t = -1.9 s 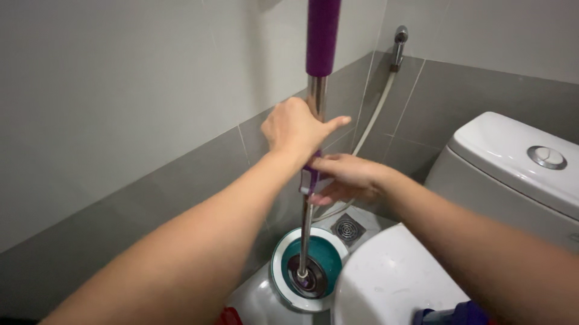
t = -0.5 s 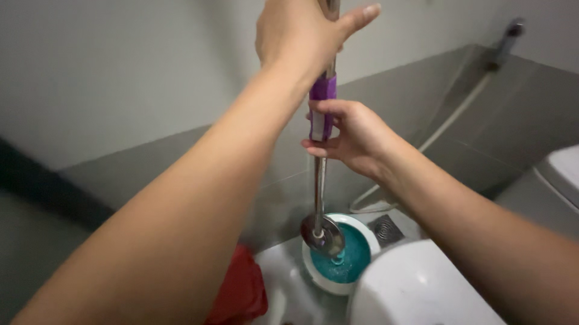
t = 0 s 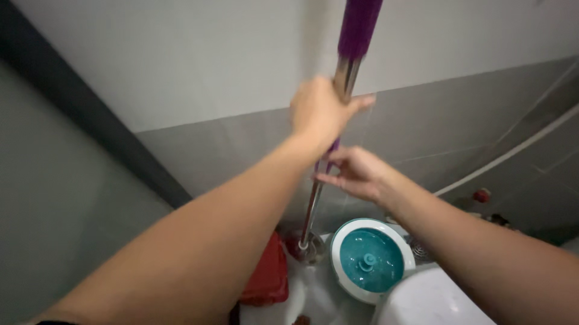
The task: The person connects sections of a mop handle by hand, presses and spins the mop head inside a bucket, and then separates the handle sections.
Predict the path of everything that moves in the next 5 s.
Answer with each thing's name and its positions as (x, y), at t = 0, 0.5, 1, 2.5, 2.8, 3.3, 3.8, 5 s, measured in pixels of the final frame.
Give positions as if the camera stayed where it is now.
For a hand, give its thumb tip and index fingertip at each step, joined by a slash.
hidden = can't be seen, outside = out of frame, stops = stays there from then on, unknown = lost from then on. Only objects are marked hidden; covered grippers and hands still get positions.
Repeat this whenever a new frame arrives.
spin mop with purple and steel handle: (337, 126) (325, 176) (331, 184) (326, 117) (359, 104) (440, 140) (470, 162) (492, 175)
left hand: (374, 100)/(343, 99) (346, 168)/(329, 163) (347, 159)/(338, 160) (356, 49)/(347, 59) (406, 16)/(392, 37) (513, 83)/(492, 91) (555, 112)/(527, 106) (499, 177)/(480, 167)
right hand: (327, 154)/(318, 152) (321, 202)/(317, 196) (321, 214)/(321, 207) (320, 188)/(319, 165) (331, 163)/(337, 158) (397, 186)/(405, 182) (427, 199)/(433, 195) outside

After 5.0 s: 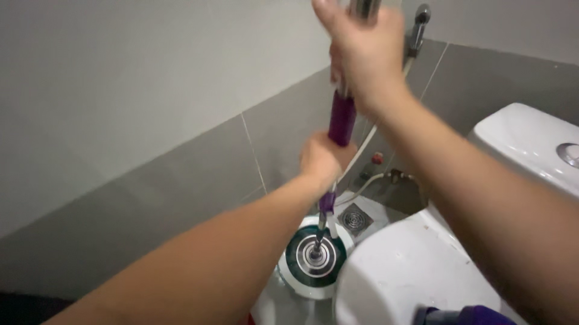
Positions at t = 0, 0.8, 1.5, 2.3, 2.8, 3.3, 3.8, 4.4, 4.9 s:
spin mop with purple and steel handle: (337, 149) (328, 168) (323, 187) (326, 203) (327, 207) (332, 197) (330, 184) (335, 186) (331, 206)
left hand: (352, 146)/(340, 143) (379, 72)/(359, 87) (355, 94)/(346, 102) (348, 155)/(336, 160) (356, 149)/(342, 150) (367, 126)/(350, 126) (380, 89)/(363, 95) (389, 95)/(373, 103) (369, 155)/(356, 148)
right hand: (320, 4)/(338, 39) (316, 153)/(323, 156) (370, 187)/(363, 179) (371, 209)/(366, 204) (368, 212)/(363, 209) (369, 210)/(363, 207) (375, 214)/(369, 210) (375, 213)/(368, 210) (380, 212)/(370, 206)

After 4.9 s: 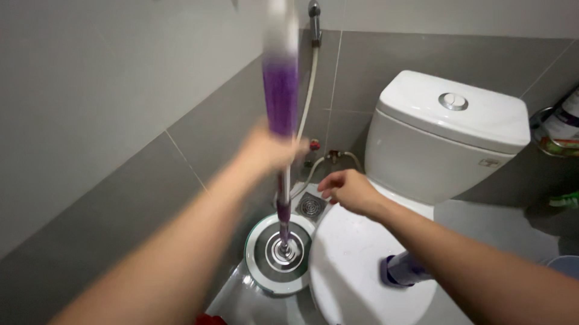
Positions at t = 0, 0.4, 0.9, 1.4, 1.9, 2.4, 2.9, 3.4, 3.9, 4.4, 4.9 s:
spin mop with purple and steel handle: (284, 204) (282, 213) (279, 198) (272, 192) (264, 185) (270, 204) (269, 218) (271, 177) (227, 156) (230, 141) (233, 140)
left hand: (305, 144)/(291, 140) (295, 162)/(284, 162) (286, 124)/(268, 123) (274, 110)/(265, 114) (264, 95)/(253, 103) (279, 138)/(268, 139) (282, 171)/(271, 173) (307, 80)/(276, 88) (266, 181)/(246, 177) (262, 150)/(249, 159) (255, 138)/(251, 148)
right hand: (332, 193)/(321, 191) (315, 204)/(311, 203) (320, 201)/(316, 200) (327, 204)/(316, 204) (335, 202)/(323, 202) (333, 201)/(317, 200) (308, 205)/(295, 204) (270, 211)/(270, 192) (218, 153)/(217, 145) (300, 219)/(296, 211) (263, 207)/(268, 193)

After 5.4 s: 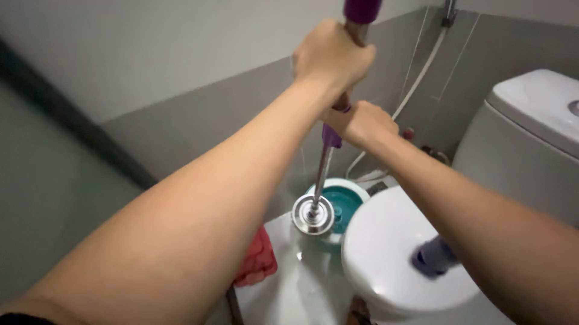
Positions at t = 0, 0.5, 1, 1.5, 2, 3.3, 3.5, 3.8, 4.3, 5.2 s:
spin mop with purple and steel handle: (340, 104) (387, 193) (533, 271) outside outside outside outside outside outside outside
left hand: (363, 50)/(353, 54) (428, 163)/(428, 149) outside/(572, 239) outside outside outside outside outside outside outside
right hand: (314, 108)/(339, 137) (350, 201)/(363, 201) (481, 297)/(483, 297) outside outside outside outside outside (573, 260)/(560, 252) outside

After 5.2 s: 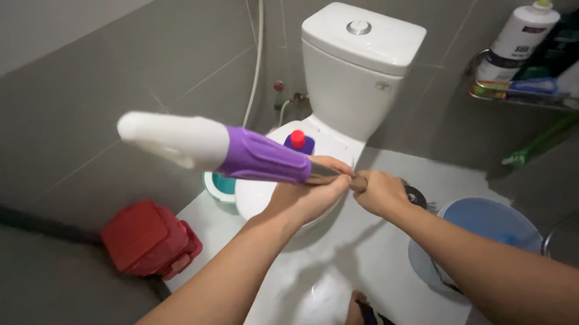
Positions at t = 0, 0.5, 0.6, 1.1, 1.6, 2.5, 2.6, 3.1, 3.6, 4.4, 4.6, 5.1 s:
spin mop with purple and steel handle: (356, 182) (289, 232) (290, 249) outside outside outside outside outside hidden hidden hidden hidden
left hand: (348, 180)/(351, 176) (265, 247)/(267, 239) (259, 270)/(269, 268) outside outside unknown
right hand: (359, 192)/(355, 186) (299, 233)/(299, 224) (298, 244)/(297, 235) (330, 324)/(331, 311) outside outside outside outside outside unknown

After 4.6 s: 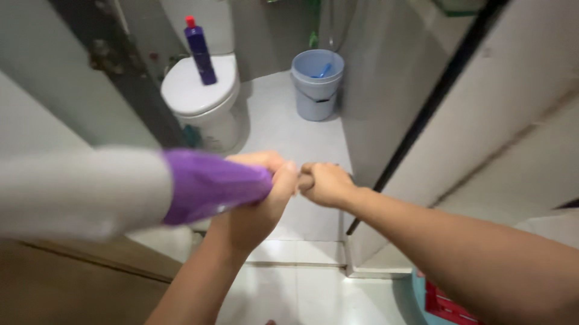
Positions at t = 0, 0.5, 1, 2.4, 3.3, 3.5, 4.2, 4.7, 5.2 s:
spin mop with purple and steel handle: (304, 181) (335, 175) (348, 209) outside (272, 170) (278, 174) outside outside outside
left hand: (294, 168)/(293, 188) (324, 149)/(330, 170) (361, 212)/(357, 220) outside (281, 186)/(275, 172) (292, 191)/(282, 178) outside unknown
right hand: (301, 182)/(302, 177) (321, 191)/(323, 168) (325, 212)/(330, 201) outside/(191, 311) (309, 217)/(300, 207) (312, 222)/(301, 210) (237, 324)/(224, 297) outside outside

